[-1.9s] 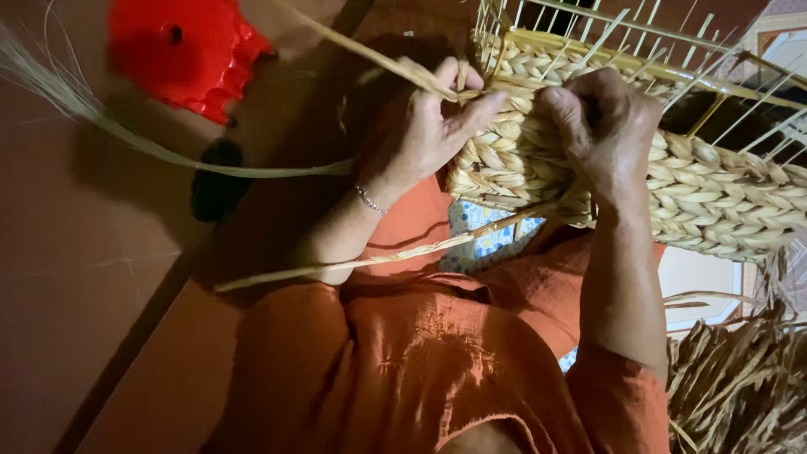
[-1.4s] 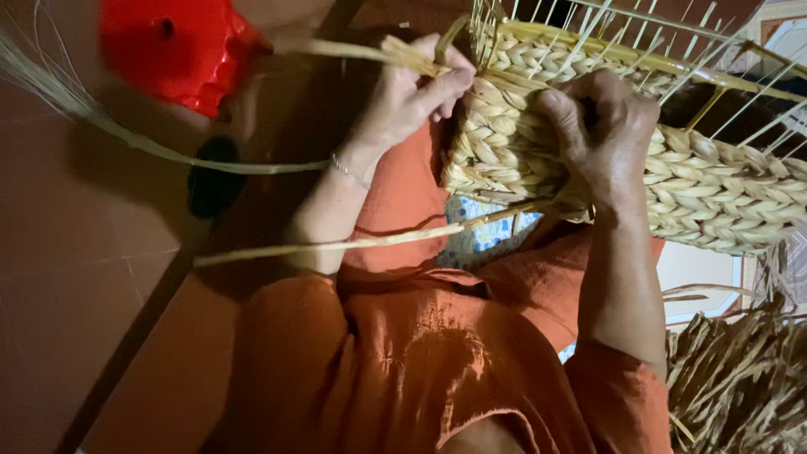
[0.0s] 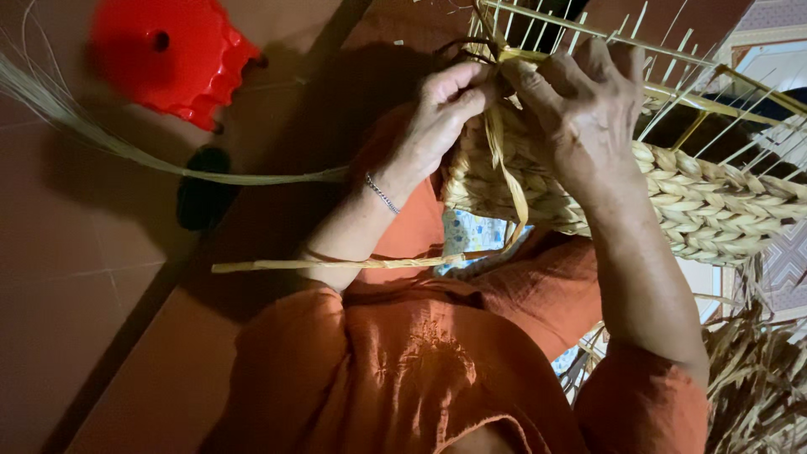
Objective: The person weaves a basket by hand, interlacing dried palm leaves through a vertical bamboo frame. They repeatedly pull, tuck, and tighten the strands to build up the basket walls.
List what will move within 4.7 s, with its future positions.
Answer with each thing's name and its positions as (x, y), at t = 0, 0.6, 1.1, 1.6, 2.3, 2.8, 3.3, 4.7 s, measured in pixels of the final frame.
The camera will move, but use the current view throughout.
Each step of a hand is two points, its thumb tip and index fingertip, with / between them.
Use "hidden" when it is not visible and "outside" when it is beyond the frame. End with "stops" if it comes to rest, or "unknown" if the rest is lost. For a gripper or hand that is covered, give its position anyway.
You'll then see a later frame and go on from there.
woven basket with frame: (643, 158) (655, 163) (658, 169) (649, 161) (623, 156) (630, 155) (642, 155) (688, 173)
long pale leaf strand: (454, 257) (456, 258) (454, 263) (457, 264) (466, 262) (467, 254) (493, 272) (543, 262)
brown dried leaf strand: (473, 48) (480, 54) (508, 86) (503, 77) (556, 167) (565, 141) stops
left hand: (485, 99)/(498, 83) (488, 101)/(484, 77) (493, 102)/(490, 78) (493, 99)/(491, 69) (500, 83)/(492, 64) (511, 84)/(503, 30) (530, 81)/(527, 87) (533, 120)/(527, 123)
right hand: (558, 94)/(513, 68) (513, 112)/(517, 79) (511, 115)/(531, 98) (553, 122)/(543, 108) (605, 239)/(601, 225) (622, 199)/(651, 192) (550, 178)/(557, 147) (584, 104)/(609, 116)

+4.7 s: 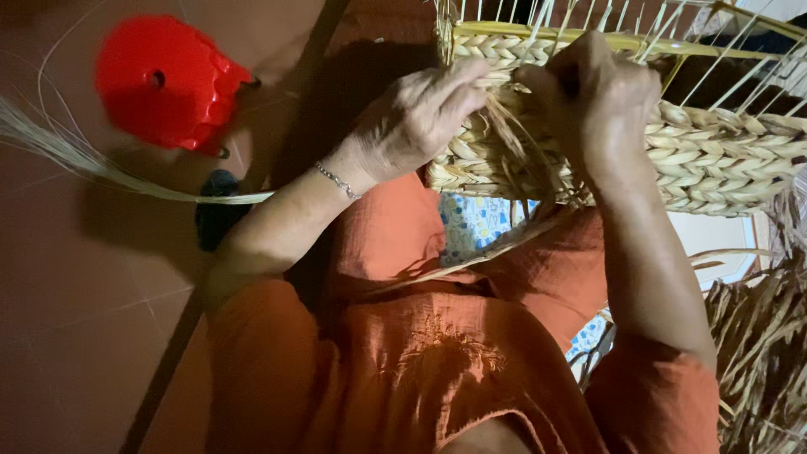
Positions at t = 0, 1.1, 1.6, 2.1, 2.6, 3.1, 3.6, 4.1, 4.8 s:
woven basket with frame: (656, 120) (683, 127) (675, 131) (621, 122) (571, 109) (621, 120) (630, 137) stops
long pale leaf strand: (523, 237) (538, 246) (535, 225) (526, 227) stops
folded dried leaf strand: hidden hidden hidden hidden (682, 243) (701, 244) (596, 193) (583, 170) (595, 188)
left hand: (480, 91)/(473, 95) (475, 111)/(515, 69) (499, 102)/(494, 98) (479, 49)/(497, 37) (440, 50)/(441, 38) (498, 73)/(502, 38) (605, 173)/(618, 172) (591, 179)/(589, 178) (574, 219)/(578, 212)
right hand: (537, 65)/(568, 72) (546, 95)/(557, 93) (554, 76)/(590, 84) (696, 148)/(708, 153) (685, 257)/(687, 264) (709, 241)/(710, 245) (563, 261)/(578, 257) (574, 249)/(581, 251) (589, 229)/(593, 228)

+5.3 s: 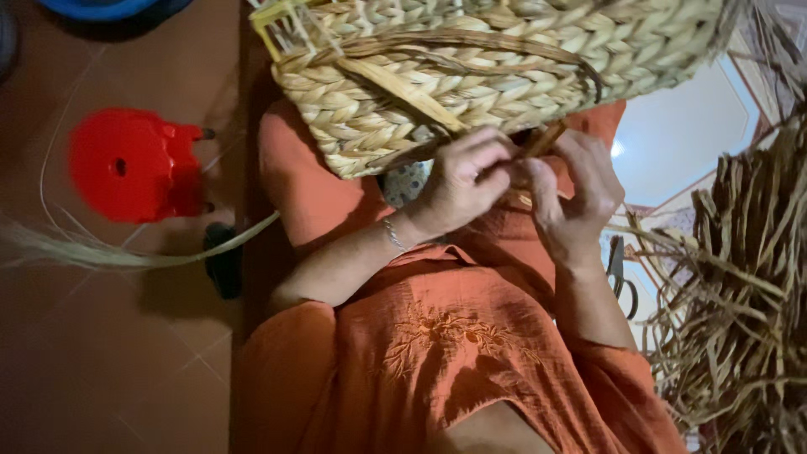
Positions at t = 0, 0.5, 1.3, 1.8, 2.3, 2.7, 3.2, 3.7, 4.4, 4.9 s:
woven basket with frame: (479, 57) (484, 57) (510, 52) (517, 41) (474, 69) (480, 67) (497, 52) (501, 45) (496, 67) (509, 53)
long pale leaf strand: (435, 113) (435, 113) (435, 113) (474, 210) (475, 215) (506, 183) (506, 183) hidden hidden hidden
folded dried leaf strand: (540, 143) (549, 126) (569, 92) (568, 73) hidden hidden hidden hidden hidden hidden
left hand: (515, 164)/(511, 161) (368, 73)/(357, 47) (381, 88)/(374, 89) (378, 27)/(386, 5) (399, 85)/(411, 42) (401, 56)/(396, 49) (391, 26)/(398, 2) (407, 46)/(435, 9) (428, 56)/(426, 51) (429, 23)/outside
right hand: (546, 157)/(553, 143) (686, 26)/(684, 27) (411, 58)/(430, 59) (445, 102)/(454, 87) (446, 34)/(441, 40) (447, 30)/(488, 26) (501, 65)/(531, 29) (492, 74)/(485, 62) (466, 19)/(503, 18) (608, 60)/(625, 62)

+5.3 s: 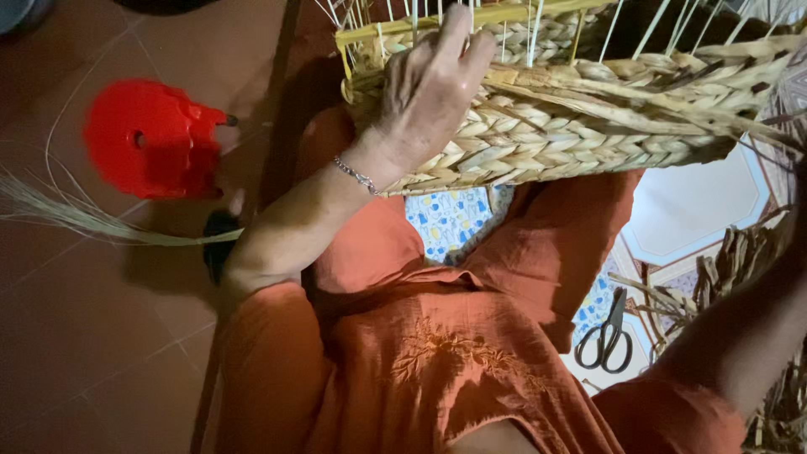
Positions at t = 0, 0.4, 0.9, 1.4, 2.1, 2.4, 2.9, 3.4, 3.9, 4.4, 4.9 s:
woven basket with frame: (561, 91) (566, 91) (559, 88) (548, 96) (561, 100) (553, 98) (538, 86) (507, 69) (507, 70) (552, 86) (521, 94)
thin dried leaf strand: hidden hidden hidden hidden hidden hidden hidden hidden (733, 231) (738, 205) (693, 176)
left hand: (466, 46)/(477, 31) (503, 50)/(505, 53) (469, 84)/(517, 36) (486, 74)/(519, 42) (511, 76)/(515, 40) (503, 73)/(503, 68) (477, 46)/(480, 39) (415, 31)/(417, 25) (439, 38)/(440, 16) (468, 62)/(471, 63) (471, 89)/(462, 89)

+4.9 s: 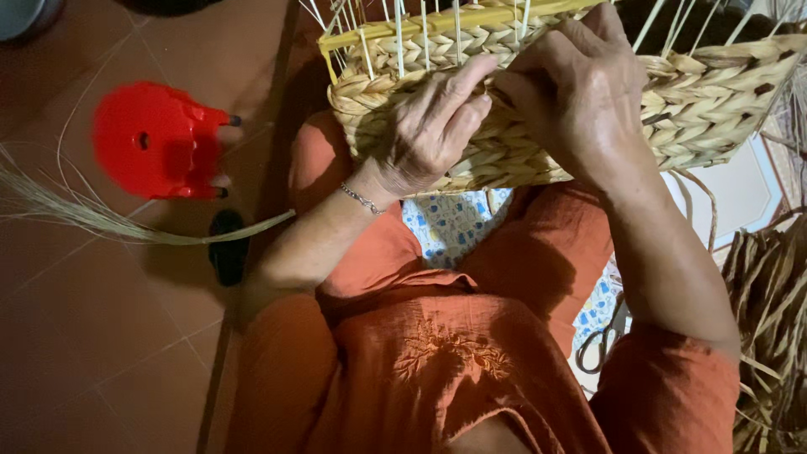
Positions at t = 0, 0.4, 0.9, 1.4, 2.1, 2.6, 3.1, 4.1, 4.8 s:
woven basket with frame: (523, 107) (536, 87) (549, 82) (552, 89) (553, 92) (555, 86) (541, 87) (545, 81) (540, 84)
thin dried leaf strand: (700, 189) (695, 186) (697, 183) (706, 188) (719, 195) (701, 185) hidden hidden hidden
left hand: (474, 102)/(464, 103) (483, 54)/(487, 40) (502, 42)/(509, 38) (490, 103)/(513, 65) (509, 68)/(509, 68) (513, 40)/outside (486, 60)/(537, 21) (497, 75)/(522, 23) (526, 75)/(527, 60)
right hand: (507, 84)/(532, 74) (537, 88)/(556, 79) (551, 137)/(561, 124) (562, 47)/(575, 49) (557, 63)/(606, 73) (767, 125)/(782, 112) (613, 129)/(645, 111) (597, 56)/(569, 35) (576, 50)/(568, 12)

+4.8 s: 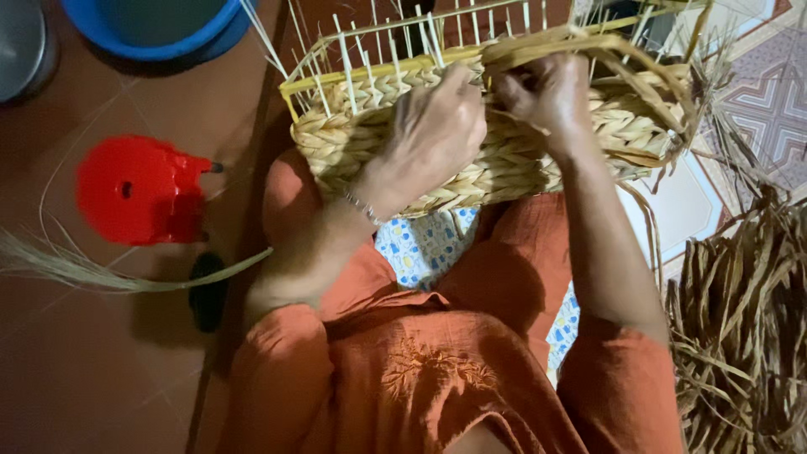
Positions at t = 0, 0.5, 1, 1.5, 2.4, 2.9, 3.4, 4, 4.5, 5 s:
woven basket with frame: (492, 111) (492, 118) (493, 106) (496, 105) (450, 125) (446, 128) (451, 140) (450, 132) stops
left hand: (477, 104)/(477, 91) (577, 38)/(598, 35) (388, 80)/(399, 74) (425, 146)/(421, 131) (265, 97)/(281, 118) (262, 78)/(260, 103) (270, 82)/(279, 104) (271, 90)/(279, 108) (262, 81)/(273, 98) (349, 100)/(340, 92)
right hand: (521, 80)/(509, 48) (514, 76)/(511, 72) (537, 53)/(521, 38) (535, 52)/(538, 35) (502, 109)/(514, 96) (559, 119)/(554, 145) (611, 129)/(591, 136) (699, 170)/(665, 176) (759, 191)/(743, 190) (646, 204)/(636, 208)

